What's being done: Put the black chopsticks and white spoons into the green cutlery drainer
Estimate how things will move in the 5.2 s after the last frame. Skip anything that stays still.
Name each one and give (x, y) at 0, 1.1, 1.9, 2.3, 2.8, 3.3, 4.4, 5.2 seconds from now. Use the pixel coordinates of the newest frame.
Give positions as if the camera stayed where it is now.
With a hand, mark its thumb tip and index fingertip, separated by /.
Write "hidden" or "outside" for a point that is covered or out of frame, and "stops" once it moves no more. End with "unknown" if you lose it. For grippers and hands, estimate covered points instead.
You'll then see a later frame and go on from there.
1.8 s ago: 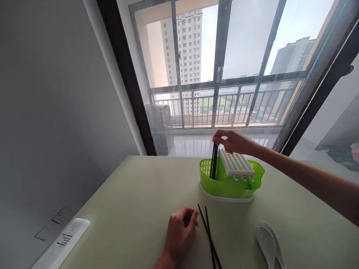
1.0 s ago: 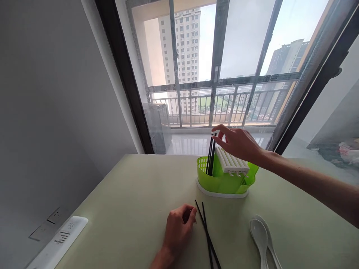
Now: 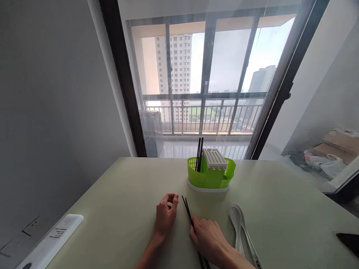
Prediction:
pair of black chopsticks: (193, 226) (188, 213) (188, 210) (188, 211) (188, 213) (189, 213) (175, 140) (196, 153)
left hand: (180, 194)/(180, 199) (190, 199)/(192, 201) (189, 197)/(190, 198) (189, 197)/(191, 198) (190, 197)/(192, 200) (192, 198)/(193, 208) (173, 130)/(168, 131) (202, 145)/(198, 145)
right hand: (195, 226)/(193, 227) (192, 224)/(192, 241) (189, 220)/(195, 241) (190, 225)/(199, 242) (189, 227)/(200, 242) (191, 230)/(199, 245) (193, 239)/(190, 240) (194, 233)/(189, 236)

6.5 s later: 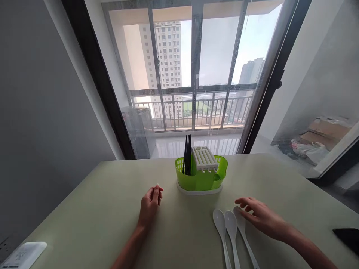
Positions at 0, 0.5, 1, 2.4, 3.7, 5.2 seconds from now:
white spoon: (243, 231) (244, 232) (239, 195) (190, 176) stops
white spoon: (232, 234) (232, 234) (232, 234) (232, 234) (234, 235) (177, 167)
left hand: (160, 185)/(163, 192) (164, 191)/(167, 198) (164, 192)/(168, 200) (166, 194)/(169, 202) stops
right hand: (239, 209)/(234, 206) (239, 213)/(243, 220) (248, 174)/(240, 168) (198, 178)/(189, 176) (230, 217)/(233, 224) (181, 163)/(183, 168)

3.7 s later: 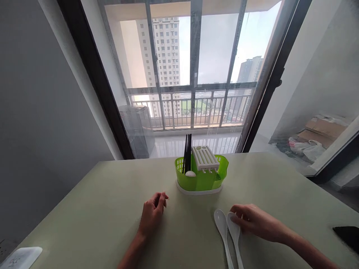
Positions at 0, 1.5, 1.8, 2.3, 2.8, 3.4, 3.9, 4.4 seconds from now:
white spoon: (235, 235) (177, 167) (175, 171) (179, 172) stops
white spoon: (223, 233) (223, 233) (223, 233) (223, 233) (223, 233) (223, 233) (207, 230) (210, 231)
left hand: (166, 193)/(168, 201) (166, 194)/(170, 204) (166, 195)/(170, 204) (166, 195)/(170, 204) (166, 195)/(170, 204) (167, 194)/(170, 204) (179, 205)/(180, 211) (209, 225)/(205, 230)
right hand: (230, 217)/(233, 224) (181, 163)/(183, 168) (183, 170)/(182, 177) (184, 172)/(181, 174) (186, 179)/(178, 173) (227, 228)/(235, 236) (214, 243)/(215, 252) (215, 256)/(225, 262)

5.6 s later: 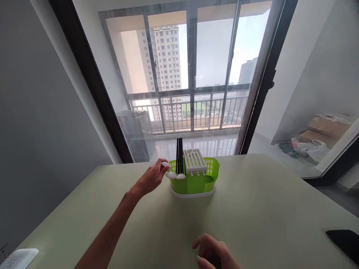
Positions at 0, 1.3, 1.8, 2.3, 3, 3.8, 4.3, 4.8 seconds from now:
green cutlery drainer: (193, 176) (214, 170) (227, 166) (224, 168) stops
white spoon: (166, 165) (206, 159) stops
left hand: (169, 166)/(169, 164) (207, 187)/(193, 170) (220, 182)/(203, 165) (184, 203)/(185, 191) (153, 192)/(155, 191) stops

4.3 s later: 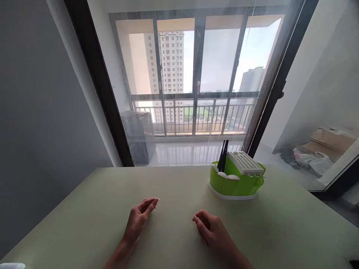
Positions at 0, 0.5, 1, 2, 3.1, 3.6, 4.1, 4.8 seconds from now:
green cutlery drainer: (236, 180) (236, 180) (236, 180) (236, 180) hidden (222, 181) (216, 182) (205, 186)
left hand: (158, 201)/(159, 201) (157, 200)/(158, 201) (154, 198)/(155, 203) (155, 199)/(156, 204) (158, 201)/(158, 209) (159, 203)/(159, 211) stops
right hand: (193, 217)/(196, 228) (194, 217)/(196, 227) (194, 217)/(196, 228) (207, 206)/(204, 211) unknown

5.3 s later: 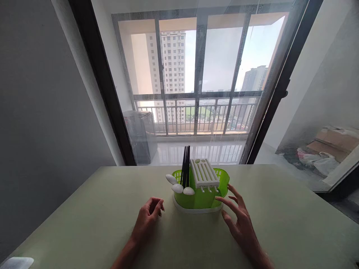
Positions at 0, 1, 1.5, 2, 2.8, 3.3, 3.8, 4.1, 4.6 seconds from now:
green cutlery drainer: (199, 190) (194, 196) stops
black chopsticks: (187, 167) (187, 167) (187, 167) (187, 167) (186, 166) (184, 165) (130, 190) (102, 268) outside
pair of black chopsticks: (184, 167) (184, 167) (184, 167) (184, 167) (183, 167) (181, 167) (128, 193) outside outside
left hand: (164, 200)/(164, 208) (164, 199)/(163, 207) (162, 198)/(162, 205) (153, 161)/(155, 162) unknown
right hand: (224, 210)/(216, 199) (218, 214)/(212, 209) (219, 214)/(216, 207) (222, 206)/(226, 221) (224, 207)/(231, 221) (224, 206)/(231, 222) (224, 209)/(230, 225) stops

